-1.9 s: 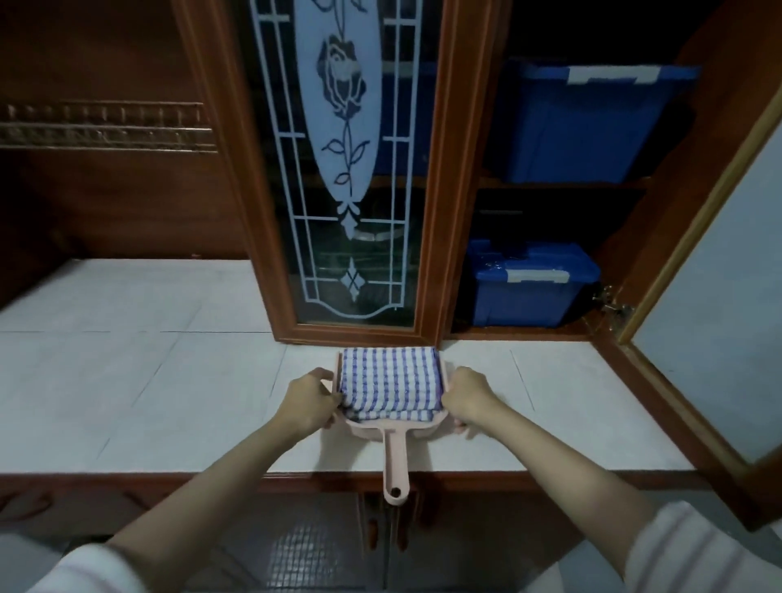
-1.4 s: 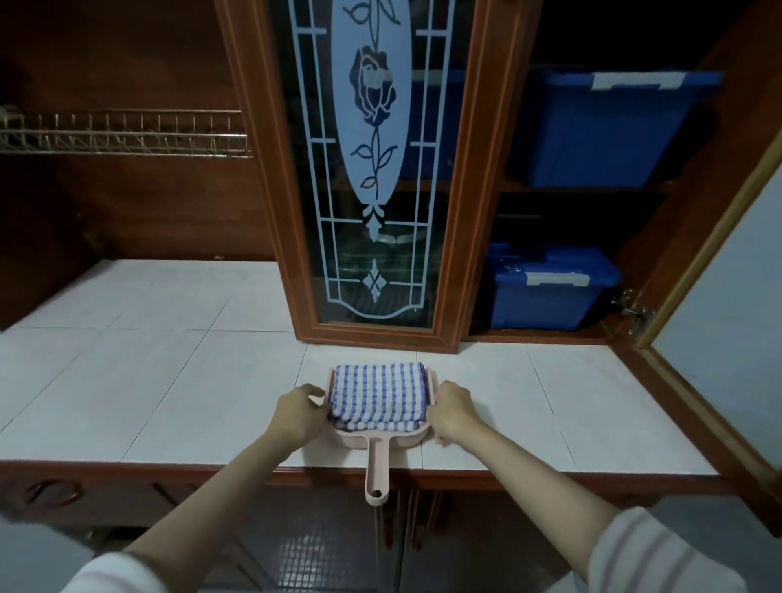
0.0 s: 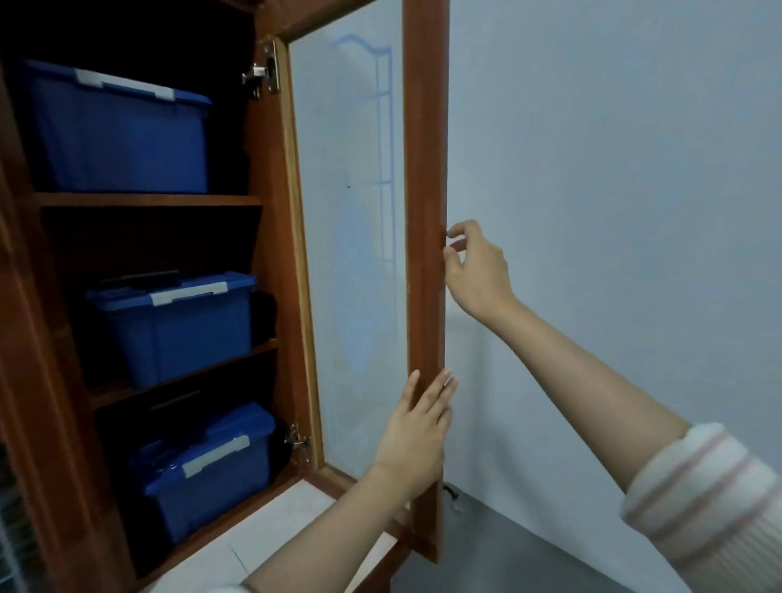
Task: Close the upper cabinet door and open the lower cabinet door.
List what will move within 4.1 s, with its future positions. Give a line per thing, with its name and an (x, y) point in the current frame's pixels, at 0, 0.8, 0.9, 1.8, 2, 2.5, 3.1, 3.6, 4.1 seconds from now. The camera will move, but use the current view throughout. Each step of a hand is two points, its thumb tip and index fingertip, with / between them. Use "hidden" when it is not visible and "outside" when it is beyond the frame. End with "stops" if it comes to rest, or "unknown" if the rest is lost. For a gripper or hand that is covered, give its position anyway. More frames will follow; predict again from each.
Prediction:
wooden door with rose-patterned glass: (360, 257) (299, 259) (267, 270) (196, 259) (196, 264) (200, 285) stops
left hand: (444, 433)/(455, 391) (327, 507)/(326, 488) (287, 504)/(285, 495) (102, 504)/(99, 456) (107, 506)/(100, 457) (106, 506)/(101, 456) (53, 567)/(44, 510) outside outside
right hand: (452, 245)/(447, 234) (318, 192)/(313, 223) (271, 195)/(274, 230) (32, 224)/(69, 237) (29, 224)/(67, 237) (36, 224)/(69, 238) (87, 400)/(89, 403) outside outside

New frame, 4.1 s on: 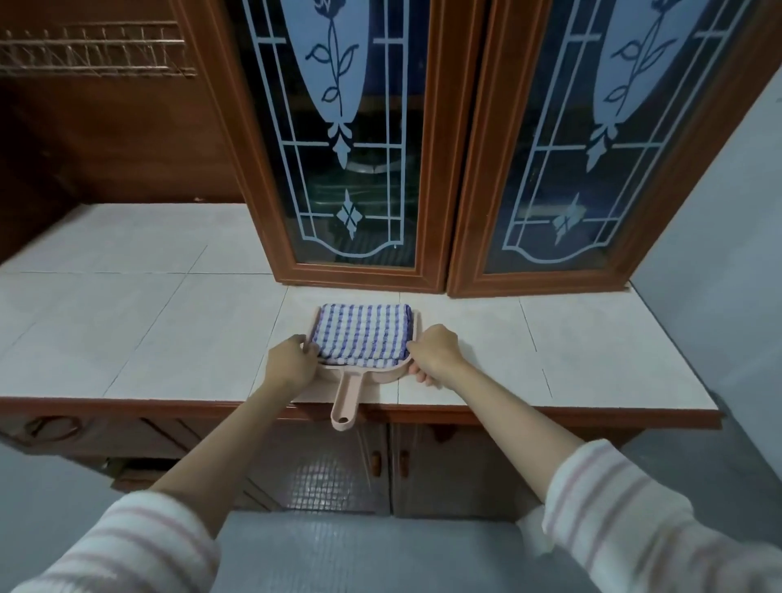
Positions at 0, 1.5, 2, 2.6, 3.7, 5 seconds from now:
pink dustpan: (357, 369) (649, 496) (653, 589) (504, 574) outside outside
blue and white checked cloth: (362, 334) (644, 425) (667, 543) (513, 538) (394, 559) (395, 582)
left hand: (308, 340)/(305, 339) (597, 441)/(587, 432) (620, 530)/(617, 536) (482, 535)/(479, 539) (360, 576)/(365, 575) (380, 561)/(378, 529)
right hand: (414, 345)/(412, 360) (723, 453)/(745, 499) (728, 592)/outside (545, 559)/(542, 586) (424, 565)/(425, 582) (426, 530)/(419, 538)

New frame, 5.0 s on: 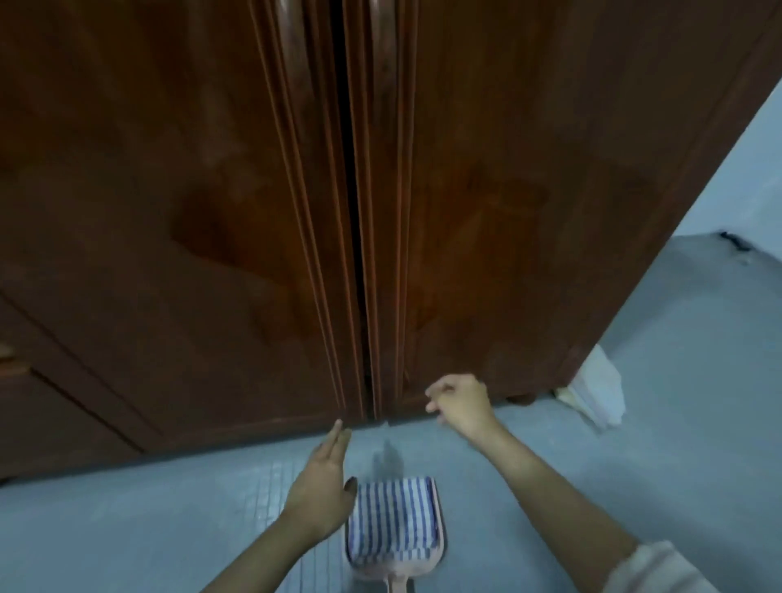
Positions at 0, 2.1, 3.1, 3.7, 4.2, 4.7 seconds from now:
solid brown wooden cabinet door: (538, 171) (604, 62) outside outside outside outside
left hand: (356, 462)/(346, 410) (360, 280)/(377, 196) (478, 492)/(598, 399) outside outside (433, 353)/(459, 247)
right hand: (436, 393)/(427, 400) (385, 11)/(367, 74) outside unknown

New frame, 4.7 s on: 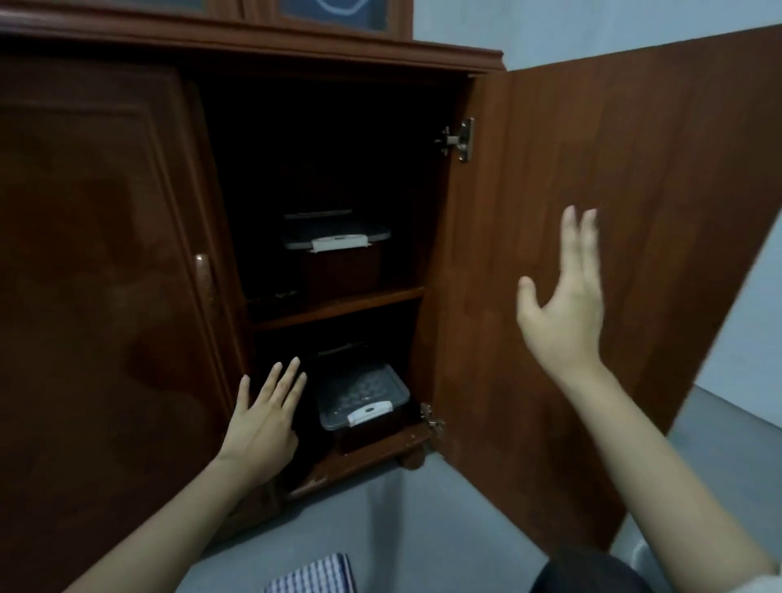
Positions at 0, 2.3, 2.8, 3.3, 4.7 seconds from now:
solid brown wooden cabinet door: (104, 318) (54, 350) (27, 374) outside outside
right hand: (527, 277)/(576, 208) (207, 270)/(216, 282) outside unknown

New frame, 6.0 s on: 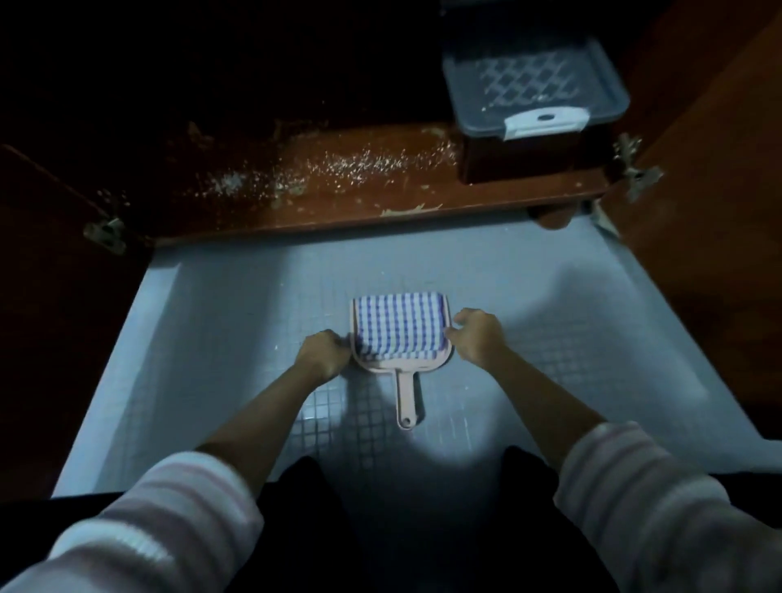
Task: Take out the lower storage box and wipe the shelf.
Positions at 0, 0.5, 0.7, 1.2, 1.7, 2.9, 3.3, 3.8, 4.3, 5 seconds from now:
pink dustpan: (402, 361) (431, 347) (478, 332) (505, 326) (504, 331) (504, 331) (504, 331) (504, 331) (504, 331) (497, 329)
blue and white checked cloth: (401, 325) (427, 313) (472, 298) (502, 296) (503, 298) (503, 298) (503, 298) (503, 298) (503, 298) (496, 298)
storage box with grey lid and white latches: (532, 86) (532, 86) (532, 86) (532, 86) (532, 86) (466, 84) (316, 282) (297, 336) (297, 335) (297, 326)
left hand: (348, 336)/(336, 344) (383, 335)/(375, 342) (432, 325)/(428, 331) (457, 313)/(459, 322) (449, 161)/(455, 175) (375, 148)/(366, 150) (208, 283)/(221, 306) (212, 359)/(217, 368) (221, 336)/(216, 325) (461, 313)/(460, 316)
right hand: (446, 331)/(455, 326) (465, 327)/(487, 316) (521, 315)/(533, 307) (557, 306)/(566, 304) (627, 124)/(632, 122) (541, 41)/(540, 93) (389, 248)/(398, 260) (368, 303)/(373, 329) (381, 304)/(388, 336) (552, 297)/(556, 302)

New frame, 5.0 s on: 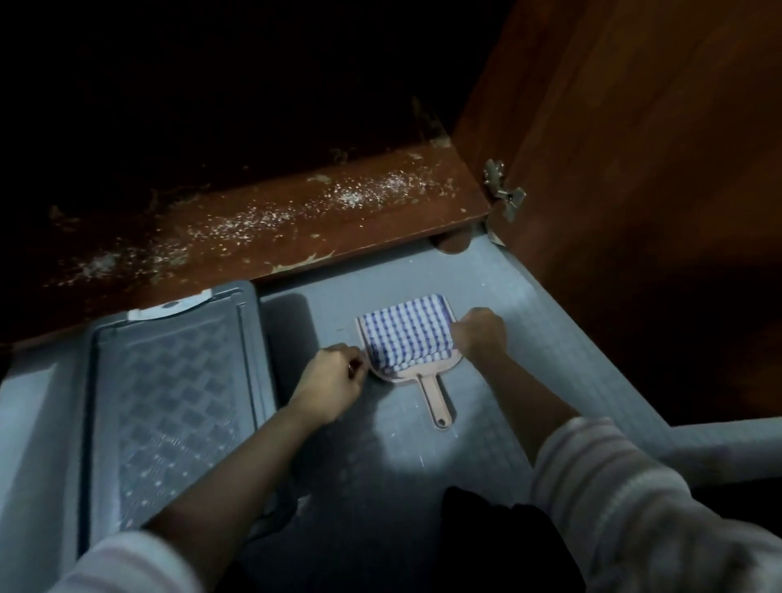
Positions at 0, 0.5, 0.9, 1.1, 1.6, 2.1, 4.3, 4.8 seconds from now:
pink dustpan: (415, 364) (411, 368) (405, 363) (376, 352) (242, 377) (200, 403) (146, 363) (146, 363)
blue and white checked cloth: (408, 333) (405, 334) (397, 326) (369, 312) (224, 325) (180, 354) (467, 134) (456, 157)
left hand: (361, 363)/(363, 365) (373, 348)/(368, 353) (353, 341)/(353, 345) (315, 327)/(316, 335) (129, 353)/(115, 378) (73, 409)/(83, 401) unknown
right hand: (455, 324)/(463, 327) (452, 319)/(457, 330) (459, 317)/(456, 316) (435, 305)/(427, 305) (299, 312)/(293, 315) (248, 341)/(233, 350) (466, 163)/(488, 144) (449, 179)/(458, 178)

